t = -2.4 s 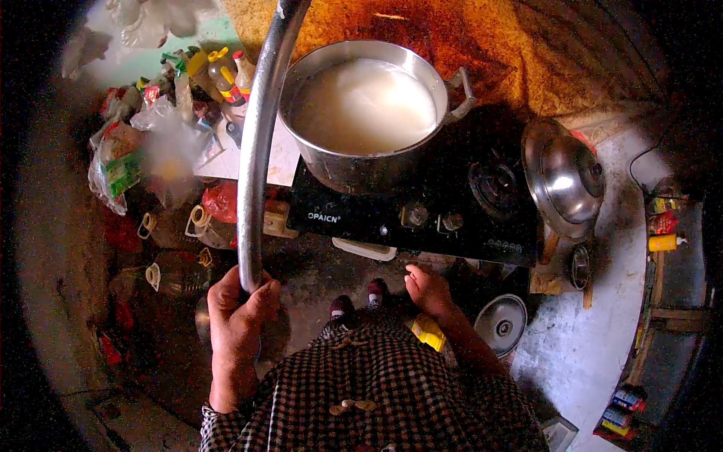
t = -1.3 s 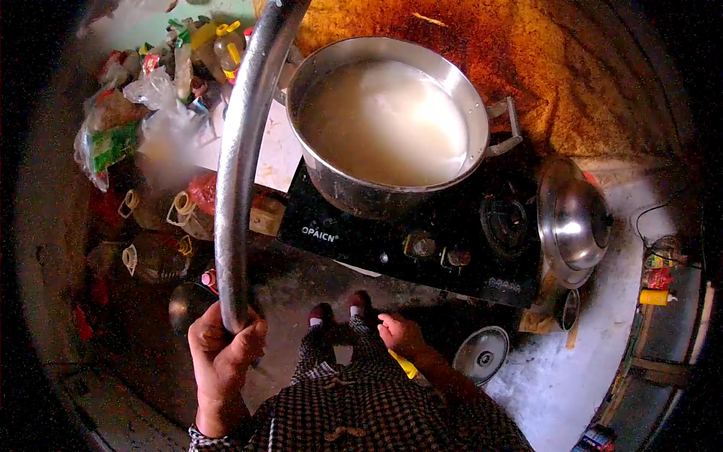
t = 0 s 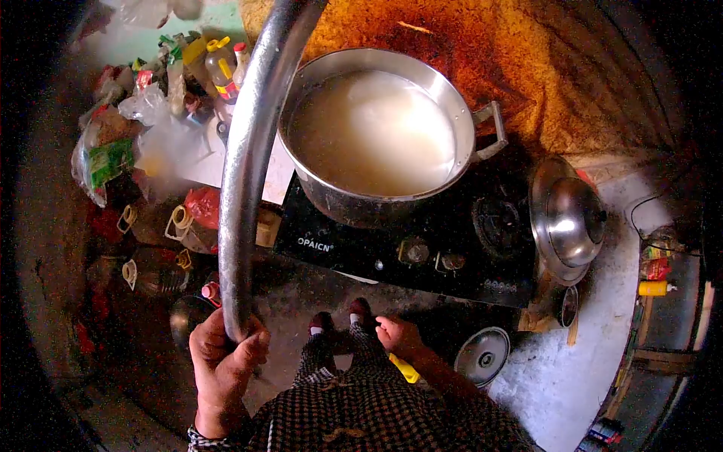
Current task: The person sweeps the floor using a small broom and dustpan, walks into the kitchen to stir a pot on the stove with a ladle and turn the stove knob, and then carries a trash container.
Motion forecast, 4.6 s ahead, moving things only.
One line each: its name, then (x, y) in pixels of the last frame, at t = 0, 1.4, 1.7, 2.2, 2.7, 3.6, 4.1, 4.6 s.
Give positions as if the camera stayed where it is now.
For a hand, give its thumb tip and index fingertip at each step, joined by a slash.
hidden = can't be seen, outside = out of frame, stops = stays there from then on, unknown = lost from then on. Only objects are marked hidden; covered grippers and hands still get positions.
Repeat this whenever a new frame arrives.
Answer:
long metal ladle: (251, 141) (330, 160) (347, 267) (403, 292) (408, 371) hidden hidden hidden
left hand: (259, 330)/(256, 330) (272, 370)/(269, 366) (289, 396)/(291, 398) (347, 282)/(355, 313) (375, 380)/(386, 398) outside outside outside
right hand: (377, 330)/(378, 321) (411, 255)/(428, 241) (422, 340)/(437, 324) (423, 412)/(437, 403) outside outside outside outside

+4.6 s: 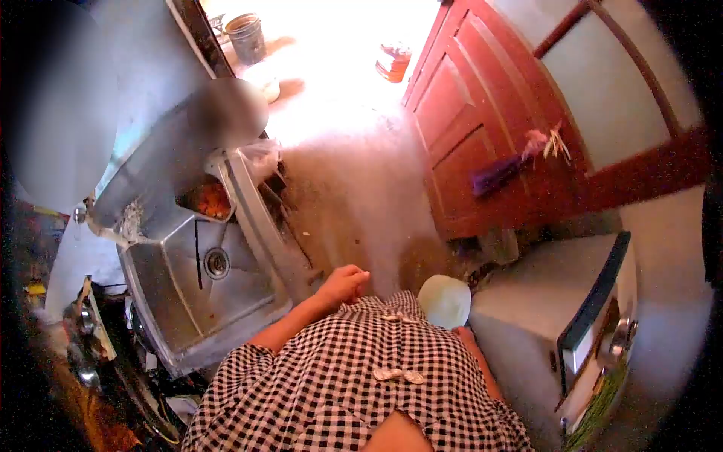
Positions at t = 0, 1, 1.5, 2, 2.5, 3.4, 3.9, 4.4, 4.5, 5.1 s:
left hand: (372, 254)/(370, 264) (293, 118)/(287, 126) (324, 42)/(317, 47) (288, 73)/(284, 78) (316, 34)/(315, 36) outside (427, 7)/(425, 6) (485, 16)/(484, 14) (503, 18)/(503, 17) (538, 36)/(535, 36)
right hand: (456, 317)/(458, 316) (408, 122)/(412, 128) (405, 76)/(411, 80) (379, 30)/(382, 32) (413, 42)/(415, 44) (425, 29)/(425, 32) (478, 36)/(477, 38) (493, 40)/(492, 41) (501, 40)/(500, 41) (560, 68)/(559, 69)

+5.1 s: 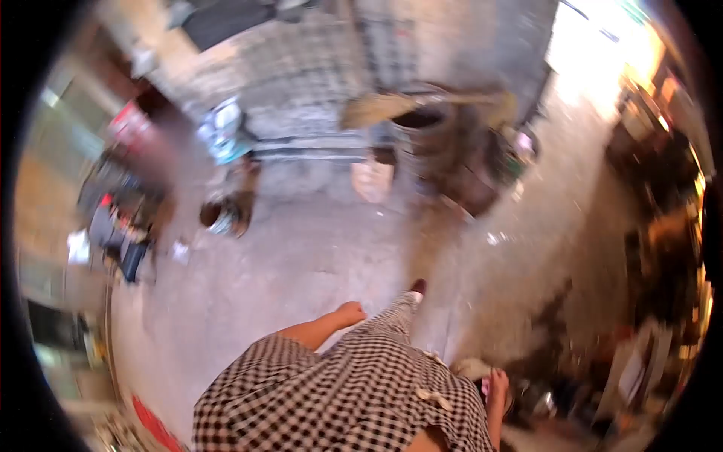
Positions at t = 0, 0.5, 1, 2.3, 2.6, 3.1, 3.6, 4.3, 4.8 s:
left hand: (365, 318)/(360, 318) (426, 257)/(423, 256) (498, 237)/(489, 242) (563, 201)/(559, 202) (570, 192)/(566, 191) (564, 208)/(558, 204) (564, 215)/(554, 213) stops
right hand: (492, 370)/(490, 369) (518, 298)/(519, 303) (575, 283)/(574, 285) (576, 164)/(577, 163) (563, 150)/(562, 155) (533, 152)/(529, 159) (524, 152)/(516, 157) (527, 135)/(523, 140) (539, 165)/(539, 166)

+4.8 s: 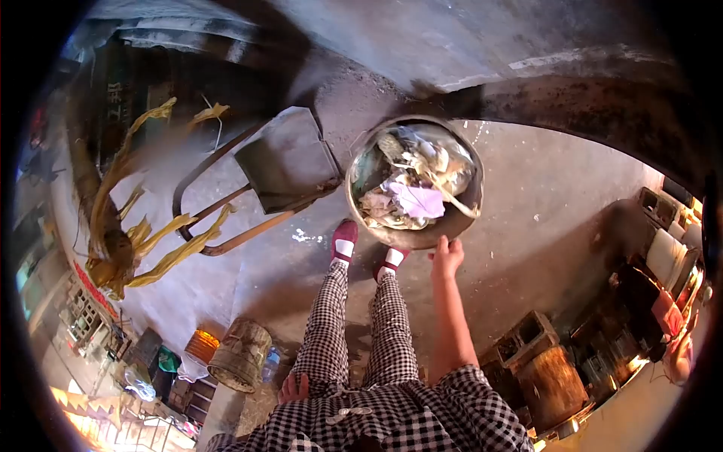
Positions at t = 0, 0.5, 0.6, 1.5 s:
right hand: (443, 235)/(442, 237) (480, 135)/(458, 151) (463, 122)/(456, 138) (332, 153)/(346, 136)

